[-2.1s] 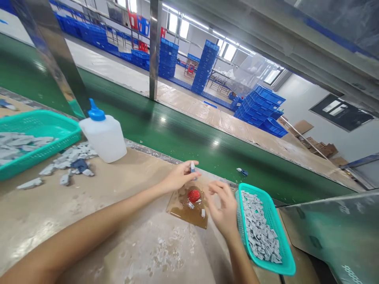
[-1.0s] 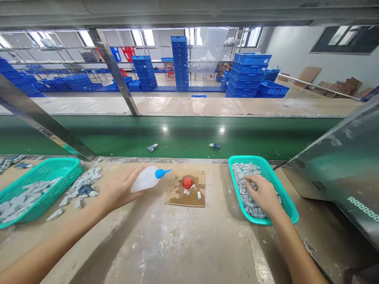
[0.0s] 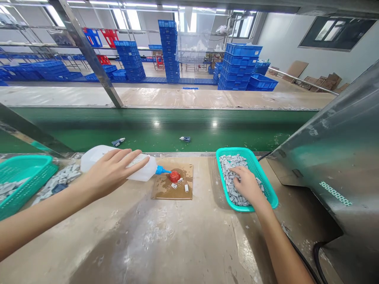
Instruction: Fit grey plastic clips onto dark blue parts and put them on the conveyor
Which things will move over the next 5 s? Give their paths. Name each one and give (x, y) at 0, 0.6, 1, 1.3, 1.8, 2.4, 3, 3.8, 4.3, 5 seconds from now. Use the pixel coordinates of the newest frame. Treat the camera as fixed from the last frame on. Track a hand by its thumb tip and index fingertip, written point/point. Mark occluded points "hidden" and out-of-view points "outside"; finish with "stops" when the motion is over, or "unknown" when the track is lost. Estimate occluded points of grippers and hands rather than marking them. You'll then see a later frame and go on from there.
white squeeze bottle with blue nozzle: (120, 164) (120, 164) (83, 160) stops
dark blue part with grey tip: (185, 139) (185, 139) (185, 139) (158, 138) (142, 146) (136, 151) (135, 155) (134, 161) (104, 168) (146, 136)
small grey plastic clip: hidden hidden hidden hidden (209, 162) (174, 174) (172, 175) (165, 164) hidden hidden
left hand: (122, 165)/(146, 159) (123, 171)/(111, 155) (104, 168)/(58, 149) (156, 144)/(164, 134) (149, 144)/(155, 140) (152, 152)/(154, 147) (156, 159)/(158, 153) (163, 166)/(166, 161) (161, 159)/(167, 156) (160, 144)/(161, 133)
right hand: (236, 177)/(227, 170) (237, 174)/(232, 175) (229, 170)/(224, 169) (227, 168)/(225, 168) (210, 167)/(210, 165) (176, 176)/(175, 179) (177, 173)/(173, 178) (169, 167)/(163, 166) (169, 170)/(163, 166) (237, 170)/(228, 164)

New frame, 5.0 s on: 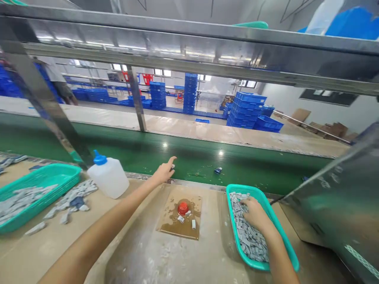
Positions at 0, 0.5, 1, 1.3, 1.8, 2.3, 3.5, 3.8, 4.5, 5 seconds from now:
dark blue part with grey tip: (172, 166) (105, 153) stops
dark blue part with grey tip: (218, 170) (211, 168) (193, 169) (169, 186) (154, 197) (145, 189) (151, 192) (157, 187) (157, 171) (158, 161)
dark blue part with grey tip: hidden (281, 177) (281, 177) (281, 177) (281, 177) (281, 177) (281, 177) (281, 177) (281, 177) (255, 175)
small grey plastic clip: hidden hidden hidden (227, 195) (177, 208) (184, 205) (177, 196) hidden hidden hidden
left hand: (175, 171)/(176, 160) (211, 174)/(211, 170) (198, 170)/(198, 169) (182, 180)/(186, 178) (181, 208)/(177, 200) (168, 191)/(169, 187) (176, 198)/(178, 192) (178, 193)/(180, 187) (180, 168)/(183, 157) (227, 175)/(225, 171)
right hand: (248, 212)/(238, 202) (248, 210)/(239, 208) (246, 207)/(238, 206) (228, 194)/(226, 193) (183, 205)/(176, 209) (187, 207)/(183, 210) (182, 199)/(176, 197) (177, 204)/(171, 196) (249, 206)/(242, 207) (246, 214)/(241, 215)

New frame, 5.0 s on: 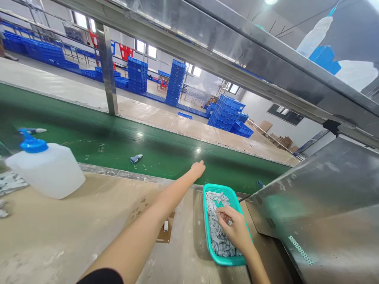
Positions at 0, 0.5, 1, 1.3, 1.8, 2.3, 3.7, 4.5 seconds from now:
dark blue part with grey tip: (227, 176) (203, 173) (170, 169) (142, 178) (139, 178) (139, 185) (143, 199) (141, 201)
small grey plastic clip: hidden hidden (210, 212) (170, 208) (157, 207) (157, 206) (156, 198) (153, 205)
left hand: (205, 175)/(204, 170) (194, 168)/(193, 165) (170, 173)/(173, 161) (147, 183)/(152, 173) (143, 182)/(151, 176) (149, 187)/(152, 186) (151, 208)/(150, 206) (155, 204)/(156, 205)
right hand: (220, 214)/(215, 215) (211, 217)/(209, 217) (212, 212)/(212, 214) (174, 210)/(172, 213) (161, 208)/(156, 210) (162, 207)/(156, 211) (157, 202)/(155, 201) (161, 212)/(161, 199)

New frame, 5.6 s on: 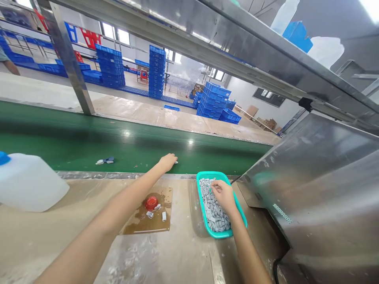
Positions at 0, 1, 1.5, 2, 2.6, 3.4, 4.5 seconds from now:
dark blue part with grey tip: (176, 162) (110, 181) (100, 183) (92, 198) (94, 194) (102, 187) (94, 199)
small grey plastic clip: hidden hidden hidden (168, 198) (147, 198) (151, 199) (139, 193)
left hand: (172, 163)/(178, 162) (126, 181)/(132, 174) (128, 182)/(130, 179) (139, 194)/(133, 196) (137, 183)/(134, 191) (136, 189)/(139, 183) (139, 197)/(138, 192)
right hand: (213, 187)/(211, 188) (202, 192)/(203, 192) (206, 195)/(203, 198) (171, 196)/(174, 200) (151, 201)/(147, 205) (155, 200)/(150, 204) (145, 196)/(138, 197)

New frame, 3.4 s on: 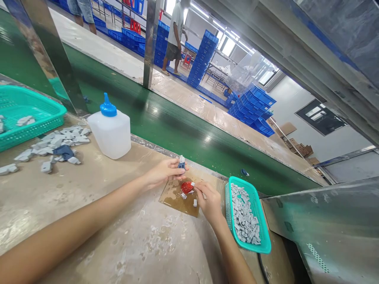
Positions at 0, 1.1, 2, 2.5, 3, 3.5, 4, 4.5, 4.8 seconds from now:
dark blue part with grey tip: (182, 163) (188, 174) (194, 153) (197, 142) (197, 142) (197, 142) (197, 142) (197, 142) hidden
dark blue part with grey tip: (245, 173) (245, 173) (245, 173) (229, 176) (209, 179) (181, 180) (172, 169) (177, 166) (182, 172)
small grey plastic clip: (193, 184) (191, 176) hidden hidden hidden hidden hidden hidden hidden
small grey plastic clip: hidden hidden hidden hidden (214, 193) (193, 186) (193, 185) stops
left hand: (187, 171)/(187, 166) (193, 180)/(188, 174) (177, 147)/(183, 134) (216, 162)/(217, 159) (219, 192)/(208, 185) (198, 191)/(182, 183) (173, 176)/(175, 166) (183, 175)/(184, 169) (184, 177)/(186, 170)
right hand: (197, 187)/(191, 188) (195, 180)/(190, 180) (241, 206)/(235, 196) (245, 197)/(241, 195) (216, 192)/(210, 192) (196, 190)/(191, 194) (197, 188)/(191, 190) (196, 187)/(189, 188) (199, 186)/(193, 187)

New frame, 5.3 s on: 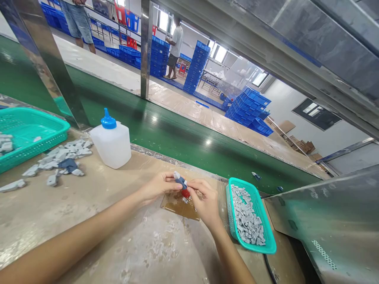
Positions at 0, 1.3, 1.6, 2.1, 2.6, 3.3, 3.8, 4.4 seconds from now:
dark blue part with grey tip: (181, 181) (184, 152) (184, 152) (184, 152) (184, 152) hidden hidden hidden
dark blue part with grey tip: (256, 175) (256, 175) (256, 175) (241, 168) (210, 169) (179, 174) (162, 176) (169, 177)
small grey plastic clip: hidden hidden hidden hidden (235, 197) (212, 188) (190, 189) (192, 187)
left hand: (184, 186)/(184, 181) (193, 155)/(196, 145) (231, 167)/(239, 163) (223, 166)/(222, 165) (183, 165)/(179, 160) (179, 173)/(180, 167) (180, 181)/(182, 175) (182, 181)/(178, 184)
right hand: (189, 188)/(184, 186) (242, 198)/(234, 192) (237, 196)/(234, 197) (238, 194)/(236, 195) (236, 198)/(234, 196) (216, 190)/(213, 190) (194, 190)/(188, 192) (196, 190)/(190, 191)

